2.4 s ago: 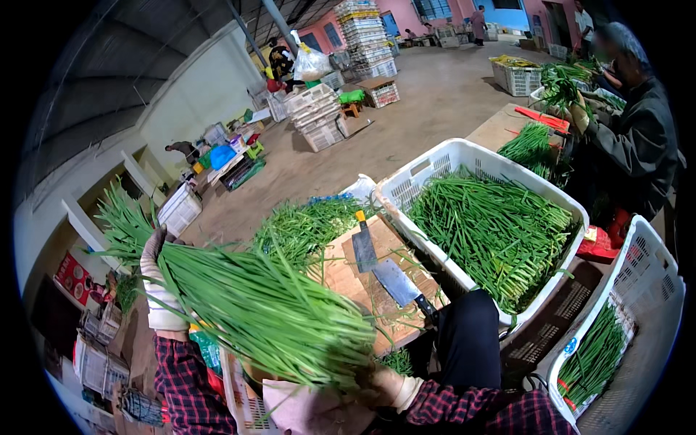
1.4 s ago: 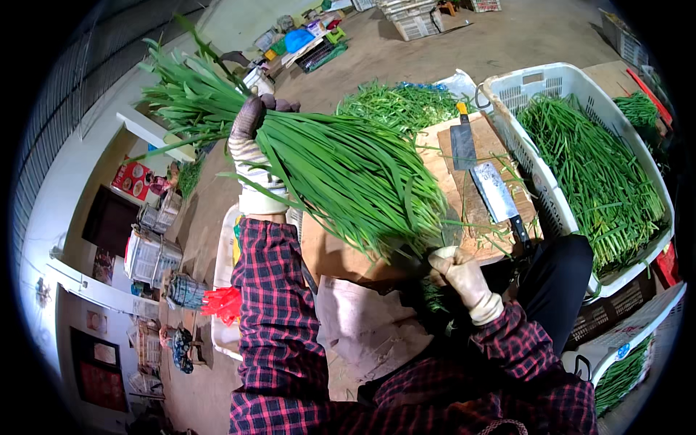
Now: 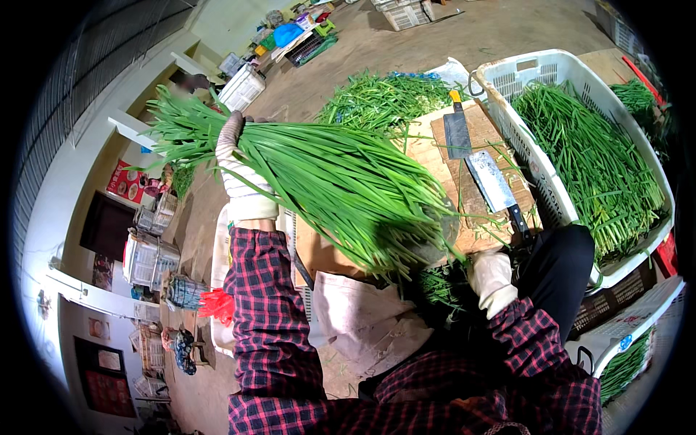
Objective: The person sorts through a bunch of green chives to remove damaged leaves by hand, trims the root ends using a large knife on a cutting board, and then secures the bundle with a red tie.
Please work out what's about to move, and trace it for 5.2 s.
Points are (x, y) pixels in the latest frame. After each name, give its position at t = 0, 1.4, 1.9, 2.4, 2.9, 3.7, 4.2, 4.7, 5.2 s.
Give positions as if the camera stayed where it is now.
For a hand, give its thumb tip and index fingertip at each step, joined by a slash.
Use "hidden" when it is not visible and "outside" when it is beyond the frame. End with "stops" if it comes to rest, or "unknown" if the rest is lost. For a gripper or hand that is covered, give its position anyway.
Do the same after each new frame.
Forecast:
bunch of green chives: (313, 176) (385, 327) (417, 297) (410, 300) (427, 319) (418, 320) (415, 325) (417, 321) (410, 323)
left hand: (236, 114)/(247, 121) (327, 337)/(334, 316) (411, 294)/(404, 255) (386, 308)/(400, 269) (408, 323)/(423, 301) (406, 329)/(416, 307) (414, 336)/(412, 300) (402, 332)/(408, 308) (395, 329)/(403, 307)
right hand: (468, 262)/(476, 264) (443, 263)/(414, 269) (433, 275)/(419, 268) (423, 289)/(416, 282) (477, 255)/(463, 256) (447, 270)/(464, 243) (431, 297)/(437, 291) (480, 221)/(483, 205) (437, 286)/(445, 280)

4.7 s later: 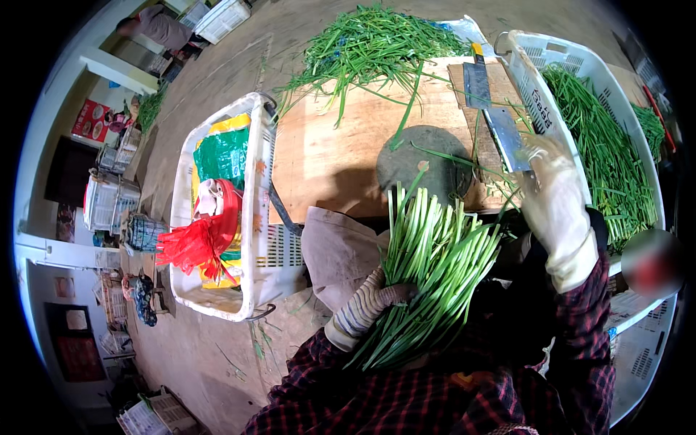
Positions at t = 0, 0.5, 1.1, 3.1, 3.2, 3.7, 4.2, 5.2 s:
bunch of green chives: (426, 277) (418, 279) (410, 276) (421, 278) (420, 282) (421, 285) (426, 284) (433, 276)
left hand: (412, 289)/(414, 260) (400, 285)/(406, 258) (389, 283)/(397, 263) (422, 292)/(415, 258) (412, 281)/(412, 257) (396, 268)/(406, 251) (421, 287)/(414, 257) (429, 294)/(417, 256)
right hand: (518, 177)/(523, 160) (457, 239)/(465, 234) (441, 280)/(460, 243) (426, 230)/(440, 183) (427, 248)/(443, 220) (437, 254)/(453, 227) (437, 258)/(444, 232) (462, 197)/(466, 193)

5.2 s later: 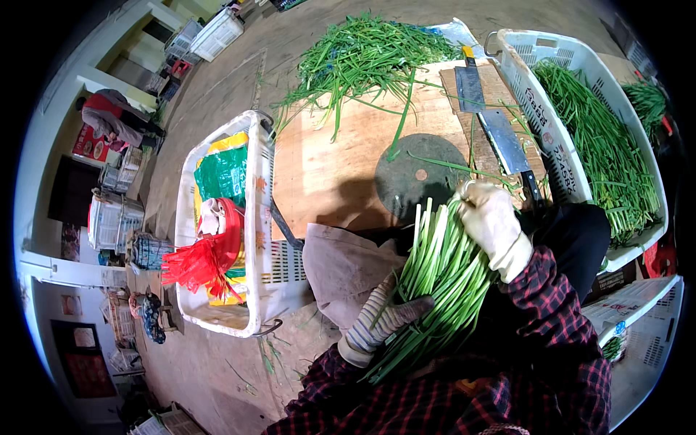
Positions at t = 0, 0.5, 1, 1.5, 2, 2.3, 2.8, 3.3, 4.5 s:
bunch of green chives: (435, 285) (422, 291) (408, 292) (403, 285) (398, 278) (394, 274) (403, 282) (414, 313) (375, 291)
red tie strip: hidden hidden hidden hidden hidden hidden hidden (239, 213) (384, 141)
left hand: (432, 303)/(419, 266) (410, 308)/(399, 274) (398, 313)/(383, 272) unknown
right hand: (460, 204)/(463, 200) (588, 157)/(589, 156) (456, 271)/(424, 258) (397, 210)/(391, 193) (459, 280)/(451, 246) (413, 219)/(401, 210) (246, 213)/(242, 200) (225, 221)/(231, 215) (427, 207)/(421, 186)

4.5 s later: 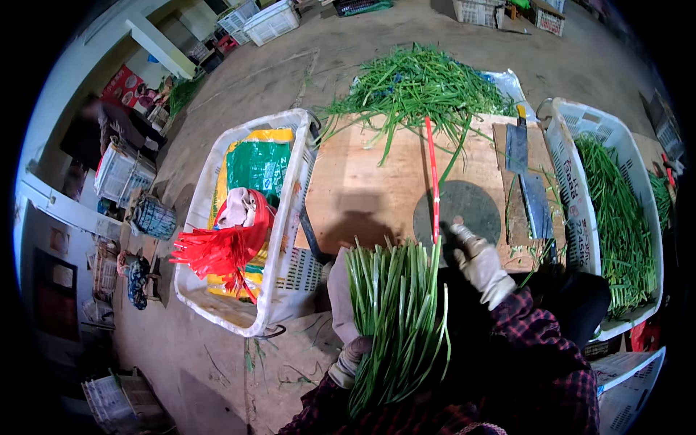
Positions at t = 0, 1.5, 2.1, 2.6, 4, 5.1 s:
bunch of green chives: (394, 321) (402, 165) (358, 179) (355, 179) (354, 183) (360, 182)
left hand: (358, 345)/(384, 333) (401, 185)/(418, 129) (397, 196)/(407, 152) (407, 176)/(412, 159) (400, 212)/(405, 162) (400, 216)/(405, 159)
right hand: (458, 252)/(458, 231) (370, 211)/(379, 189) (378, 219)/(376, 223) (445, 198)/(449, 196) (438, 195)/(443, 198) (549, 223)/(546, 215)

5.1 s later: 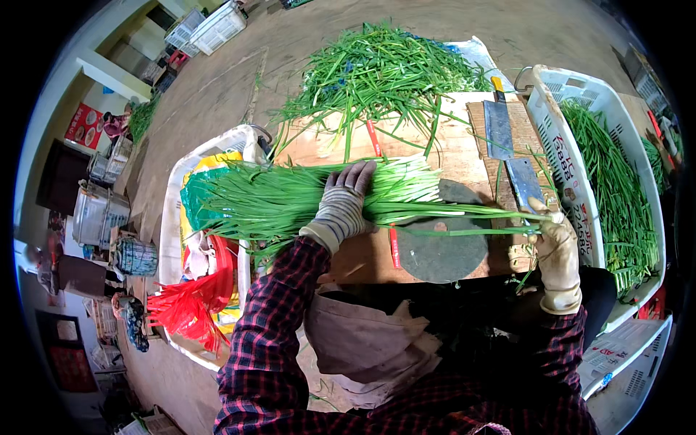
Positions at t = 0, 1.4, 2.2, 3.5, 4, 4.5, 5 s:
left hand: (372, 227)/(367, 163) (368, 167)/(378, 149) (392, 196)/(377, 155) (376, 209)/(374, 156) stops
right hand: (545, 221)/(541, 212) (387, 227)/(390, 202) (452, 170)/(468, 153) (410, 212)/(413, 198) (403, 214)/(415, 205) stops

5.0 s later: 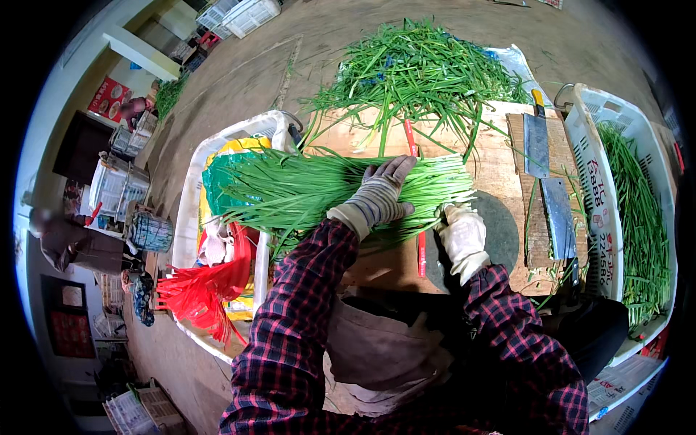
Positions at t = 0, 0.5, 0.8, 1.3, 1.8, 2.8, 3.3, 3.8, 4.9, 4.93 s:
bunch of green chives: (346, 196) (348, 194) (349, 194) (351, 196) (349, 190) (353, 189) (347, 191) (360, 185) (481, 161) (481, 161)
red tie strip: (421, 237) (421, 237) (421, 237) (421, 237) (425, 212) (428, 216) stops
right hand: (438, 223)/(444, 214) (449, 225)/(449, 220) (444, 233)/(442, 220) (465, 210)/(467, 203) (428, 251)/(426, 248) (432, 216)/(433, 211) (412, 153)/(425, 152) (434, 100)/(441, 113) (610, 172)/(621, 171) (611, 170)/(620, 174)

